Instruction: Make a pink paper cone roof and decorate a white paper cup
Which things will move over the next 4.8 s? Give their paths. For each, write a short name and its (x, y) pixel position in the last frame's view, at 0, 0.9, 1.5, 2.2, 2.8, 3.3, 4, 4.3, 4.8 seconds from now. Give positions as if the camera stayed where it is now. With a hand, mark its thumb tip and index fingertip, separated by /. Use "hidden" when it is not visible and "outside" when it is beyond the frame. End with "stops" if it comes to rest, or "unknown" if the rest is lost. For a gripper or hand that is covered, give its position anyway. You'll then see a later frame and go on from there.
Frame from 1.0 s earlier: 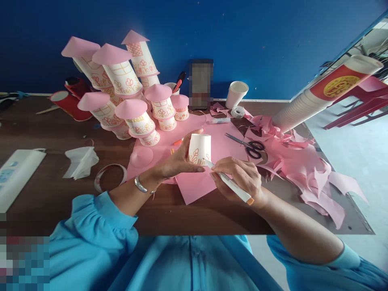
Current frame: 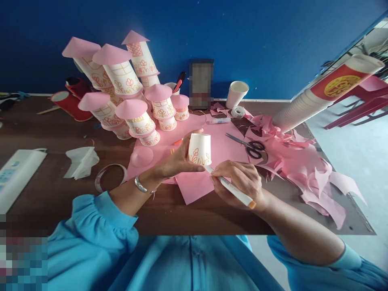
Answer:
white marker with orange end: (230, 187) (231, 175) (233, 183) (231, 184) (233, 184) (233, 188) (230, 187) (237, 188) (237, 190)
right hand: (215, 174)/(214, 178) (216, 169)/(218, 162) (217, 171)/(217, 176) (215, 172)/(217, 179) (217, 171)/(219, 178) (216, 176)/(218, 183) stops

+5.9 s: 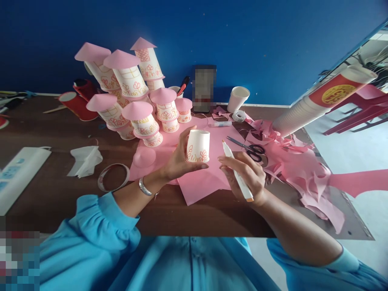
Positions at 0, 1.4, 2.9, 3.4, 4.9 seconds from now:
white marker with orange end: (238, 171) (231, 163) (223, 182) (226, 180) (226, 181)
right hand: (224, 166)/(218, 159) (218, 159)/(219, 154) (211, 175)/(209, 173) (215, 172)/(212, 170) (213, 173)/(212, 169)

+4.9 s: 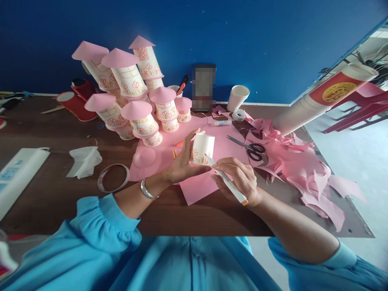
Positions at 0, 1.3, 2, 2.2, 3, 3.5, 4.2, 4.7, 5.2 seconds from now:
white paper cup with flower drawings: (202, 150) (203, 150) (204, 150) (204, 150) (203, 150) (199, 145) (200, 145) (197, 141) (198, 142)
left hand: (212, 172)/(201, 128) (212, 173)/(203, 129) (212, 173)/(205, 130) (213, 172)/(205, 130) (212, 173)/(203, 129) (205, 162)/(195, 126) (207, 163)/(205, 129) (201, 154)/(201, 126) (202, 154)/(207, 130)

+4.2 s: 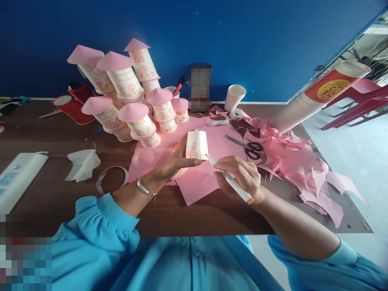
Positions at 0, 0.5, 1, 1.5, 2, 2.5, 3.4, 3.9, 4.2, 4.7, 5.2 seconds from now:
left hand: (204, 163)/(202, 129) (198, 154)/(198, 127) (199, 155)/(204, 130) (195, 149)/(201, 129) (195, 152)/(202, 130) (205, 163)/(208, 143) (205, 167)/(206, 131) (205, 169)/(206, 133) (203, 164)/(208, 139) (202, 163)/(205, 135) (206, 166)/(204, 129)

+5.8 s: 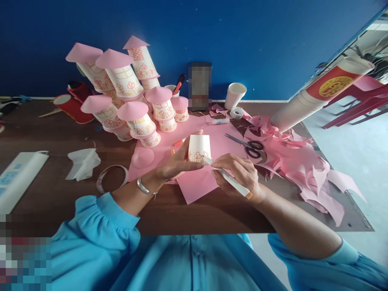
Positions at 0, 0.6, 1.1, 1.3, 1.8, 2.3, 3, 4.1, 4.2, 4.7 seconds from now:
white paper cup with flower drawings: (199, 149) (199, 148) (196, 143) stops
left hand: (206, 166)/(202, 127) (204, 164)/(203, 130) (202, 159)/(202, 130) (200, 158)/(202, 131) (200, 160)/(204, 135) (200, 161)/(205, 133) (201, 160)/(204, 130) (198, 153)/(204, 132) (196, 152)/(203, 132) (198, 156)/(204, 133)

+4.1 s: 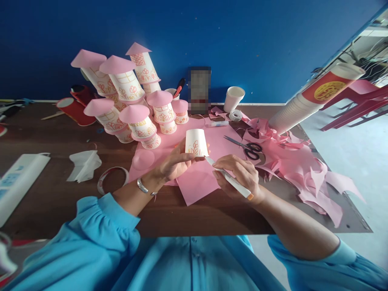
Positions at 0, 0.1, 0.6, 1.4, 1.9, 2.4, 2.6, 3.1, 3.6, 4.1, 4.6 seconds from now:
left hand: (198, 155)/(203, 134) (196, 153)/(203, 135) (198, 158)/(204, 135) (202, 164)/(206, 141) (201, 161)/(206, 138) (201, 160)/(205, 137) (203, 163)/(206, 141) (204, 164)/(205, 140) (204, 162)/(204, 137) (200, 161)/(204, 134) (192, 152)/(203, 135)

